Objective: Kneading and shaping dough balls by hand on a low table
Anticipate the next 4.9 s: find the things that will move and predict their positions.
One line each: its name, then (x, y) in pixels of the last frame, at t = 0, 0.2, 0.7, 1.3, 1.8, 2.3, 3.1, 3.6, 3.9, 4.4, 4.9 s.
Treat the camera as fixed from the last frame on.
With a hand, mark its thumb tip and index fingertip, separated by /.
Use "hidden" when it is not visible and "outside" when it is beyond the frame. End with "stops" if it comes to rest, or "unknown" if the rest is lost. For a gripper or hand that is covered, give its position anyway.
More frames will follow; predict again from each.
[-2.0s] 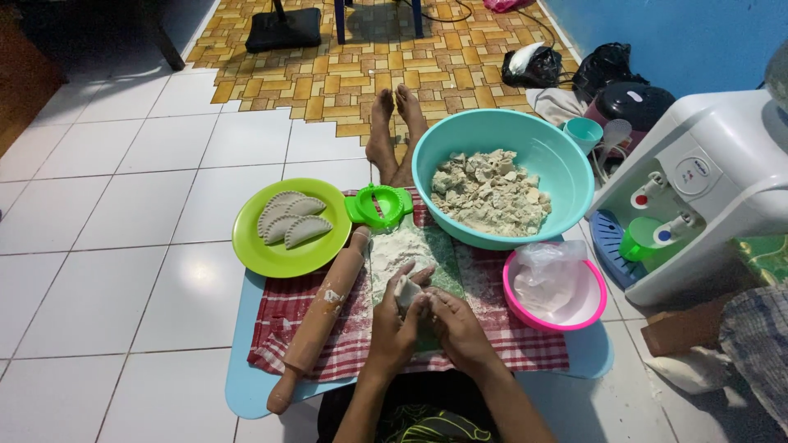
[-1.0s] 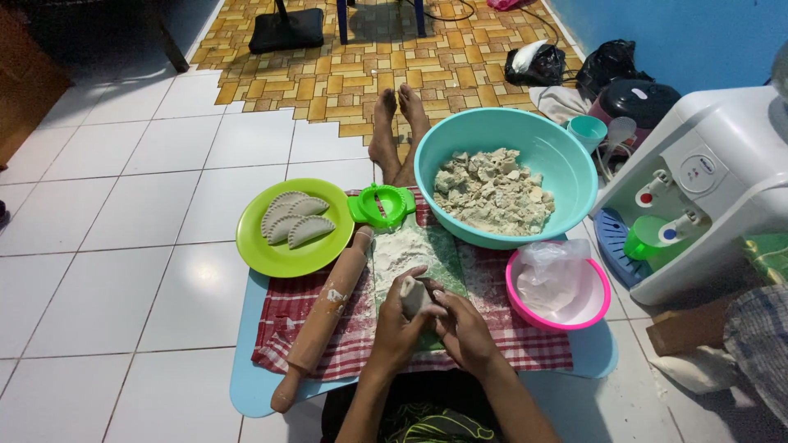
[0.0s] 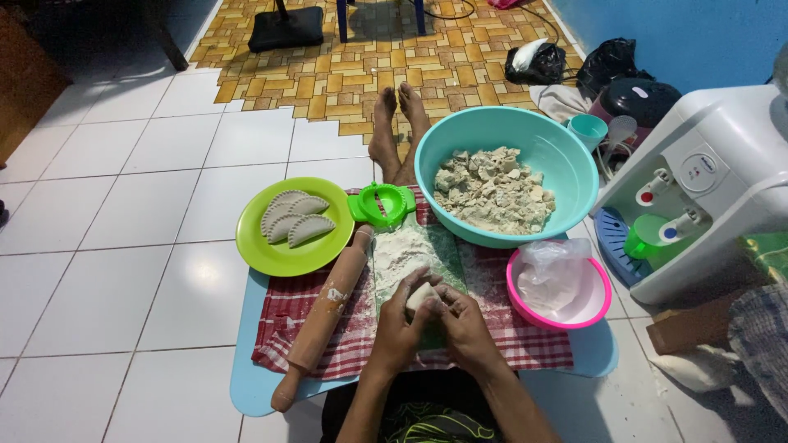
left hand: (435, 300)/(430, 268) (429, 300)/(435, 280) (417, 301)/(434, 276) (433, 317)/(441, 268) (445, 317)/(427, 264) (425, 293)/(433, 281) (429, 299)/(433, 274) (430, 298)/(433, 274) (428, 298)/(433, 274) (428, 299)/(432, 274) (426, 310)/(430, 270)
right hand: (428, 302)/(417, 296) (430, 299)/(417, 293) (439, 306)/(419, 284) (426, 307)/(421, 286) (439, 297)/(423, 281) (451, 287)/(430, 279) (441, 293)/(429, 281) (437, 293)/(427, 280) (438, 292)/(428, 280) (439, 294)/(429, 277) (441, 301)/(423, 279)

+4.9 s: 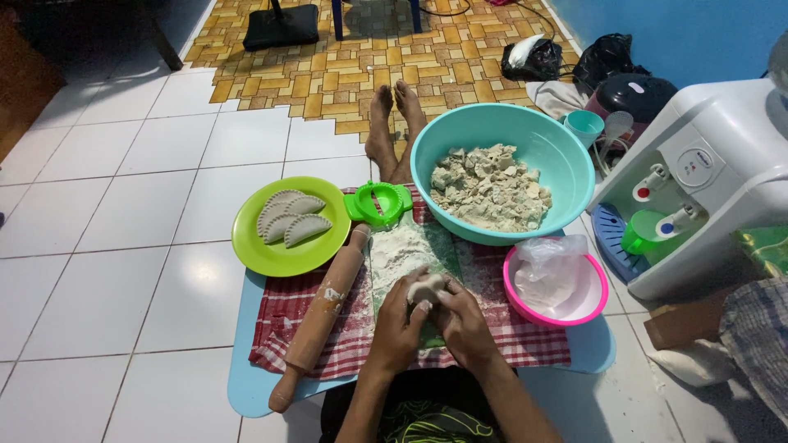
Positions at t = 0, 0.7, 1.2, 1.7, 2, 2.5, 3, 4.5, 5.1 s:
left hand: (424, 308)/(429, 268) (431, 302)/(427, 261) (426, 300)/(425, 269) (407, 293)/(419, 269) (419, 297)/(419, 269) (407, 291)/(414, 265) (443, 323)/(444, 279) (420, 299)/(429, 272) (418, 292)/(430, 281)
right hand: (440, 299)/(421, 278) (421, 310)/(419, 273) (447, 286)/(422, 282) (433, 315)/(416, 273) (425, 306)/(422, 269) (429, 301)/(423, 269) (432, 301)/(422, 296) (427, 304)/(411, 294) (416, 323)/(413, 291)

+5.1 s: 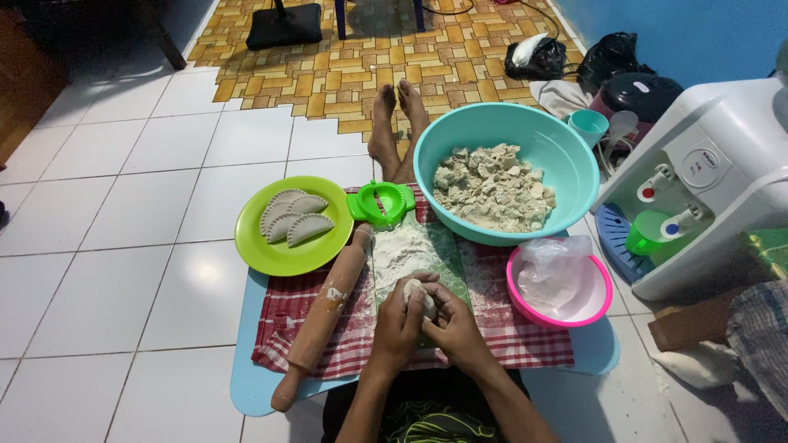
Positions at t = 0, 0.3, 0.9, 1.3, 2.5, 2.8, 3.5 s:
pale dough ball: (417, 297) (409, 300) (435, 305) (421, 302) (435, 303) (431, 300) (428, 291)
left hand: (419, 292)/(432, 281) (402, 290)/(418, 267) (458, 333)/(442, 272) (428, 304)/(429, 286) (441, 333)/(437, 272) (437, 329)/(419, 259) (435, 311)/(427, 268)
right hand: (417, 323)/(414, 291) (414, 331)/(410, 293) (448, 299)/(427, 286) (431, 301)/(423, 291) (433, 304)/(420, 300) (436, 294)/(424, 301) (449, 283)/(427, 279)

